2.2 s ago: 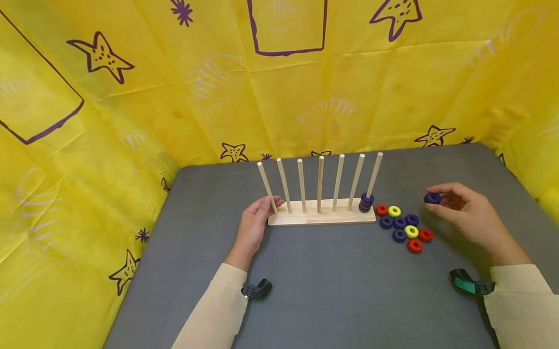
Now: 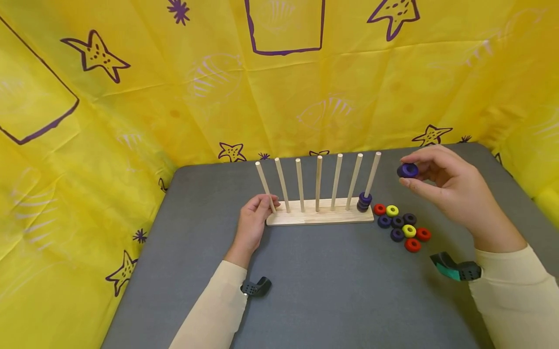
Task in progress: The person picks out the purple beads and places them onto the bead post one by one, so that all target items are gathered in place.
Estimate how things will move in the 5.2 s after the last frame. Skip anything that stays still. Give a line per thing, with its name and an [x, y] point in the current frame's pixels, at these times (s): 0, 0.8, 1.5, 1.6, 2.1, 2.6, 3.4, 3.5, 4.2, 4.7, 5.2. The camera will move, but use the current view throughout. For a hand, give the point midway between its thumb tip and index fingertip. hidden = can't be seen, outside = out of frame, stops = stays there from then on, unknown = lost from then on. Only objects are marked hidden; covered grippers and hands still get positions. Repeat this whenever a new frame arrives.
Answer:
purple bead: [408, 171] [388, 154] [380, 152] [379, 153] [378, 158] [367, 193] stops
right hand: [405, 176] [384, 157] [375, 155] [374, 157] [373, 161] [374, 161] [390, 154] [397, 151] [417, 160] [422, 179] [419, 193]

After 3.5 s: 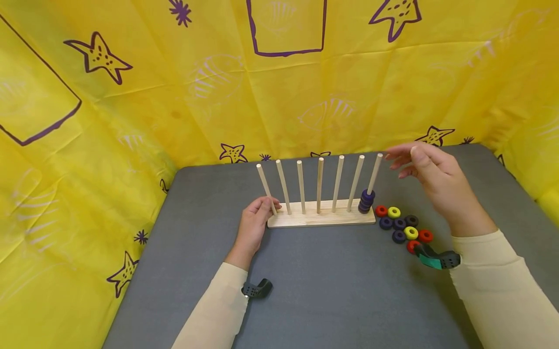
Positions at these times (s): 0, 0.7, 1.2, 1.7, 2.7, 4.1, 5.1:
purple bead: [411, 221] [411, 221] [411, 221] [411, 221] [412, 219] [418, 209] [417, 201]
right hand: [399, 153] [419, 162] [424, 181] [421, 195] [410, 214] [413, 210] [412, 202]

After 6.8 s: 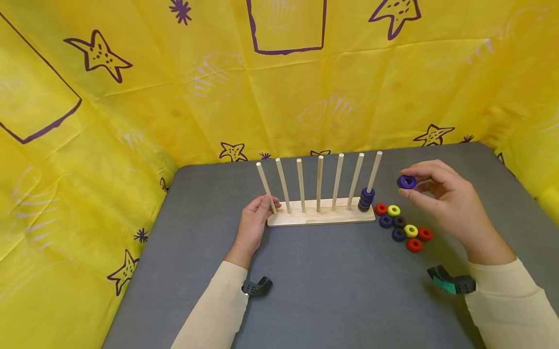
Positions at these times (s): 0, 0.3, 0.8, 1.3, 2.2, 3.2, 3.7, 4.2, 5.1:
purple bead: [407, 181] [403, 175] [396, 164] [390, 154] [381, 152] [369, 187] stops
right hand: [403, 186] [400, 179] [393, 169] [386, 158] [378, 156] [378, 157] [395, 150] [409, 154] [413, 183]

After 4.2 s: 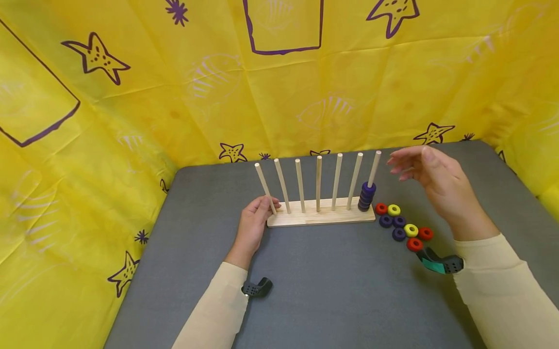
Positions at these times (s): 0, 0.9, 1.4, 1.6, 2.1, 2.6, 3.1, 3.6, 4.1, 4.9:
purple bead: [399, 221] [399, 221] [399, 221] [399, 221] [398, 221] [402, 214] [404, 211] [405, 211] [406, 208] [410, 201]
right hand: [408, 154] [412, 182] [411, 195] [407, 201] [402, 211] [402, 211] [402, 213] [402, 213] [403, 210] [407, 203]

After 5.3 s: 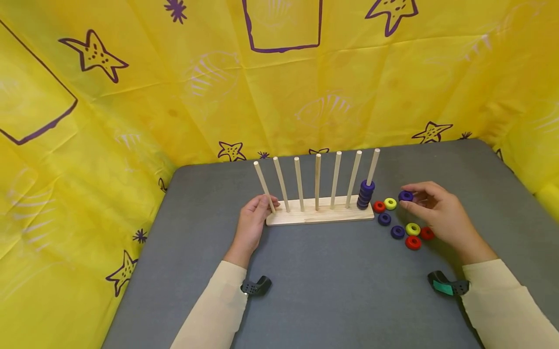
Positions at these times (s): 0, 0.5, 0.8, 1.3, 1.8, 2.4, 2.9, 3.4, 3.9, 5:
purple bead: [405, 196] [403, 191] [401, 187] [397, 172] [390, 158] [381, 148] [378, 148] [377, 152] [369, 180] [369, 180]
right hand: [403, 198] [400, 194] [400, 190] [396, 176] [387, 162] [379, 150] [374, 150] [374, 155] [376, 156] [411, 155]

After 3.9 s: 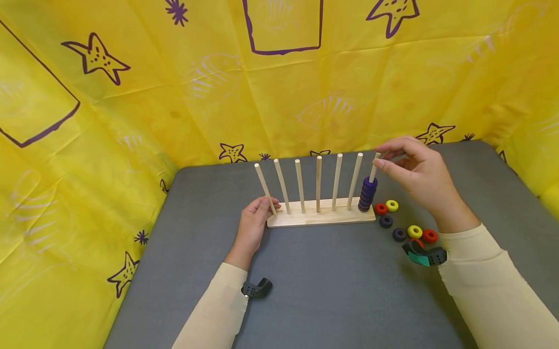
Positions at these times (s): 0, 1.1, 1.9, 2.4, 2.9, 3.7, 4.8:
purple bead: [399, 235] [399, 235] [399, 235] [399, 235] [400, 230] [400, 221] [404, 211]
right hand: [378, 158] [412, 157] [406, 192] [398, 217] [397, 227] [397, 222] [401, 213]

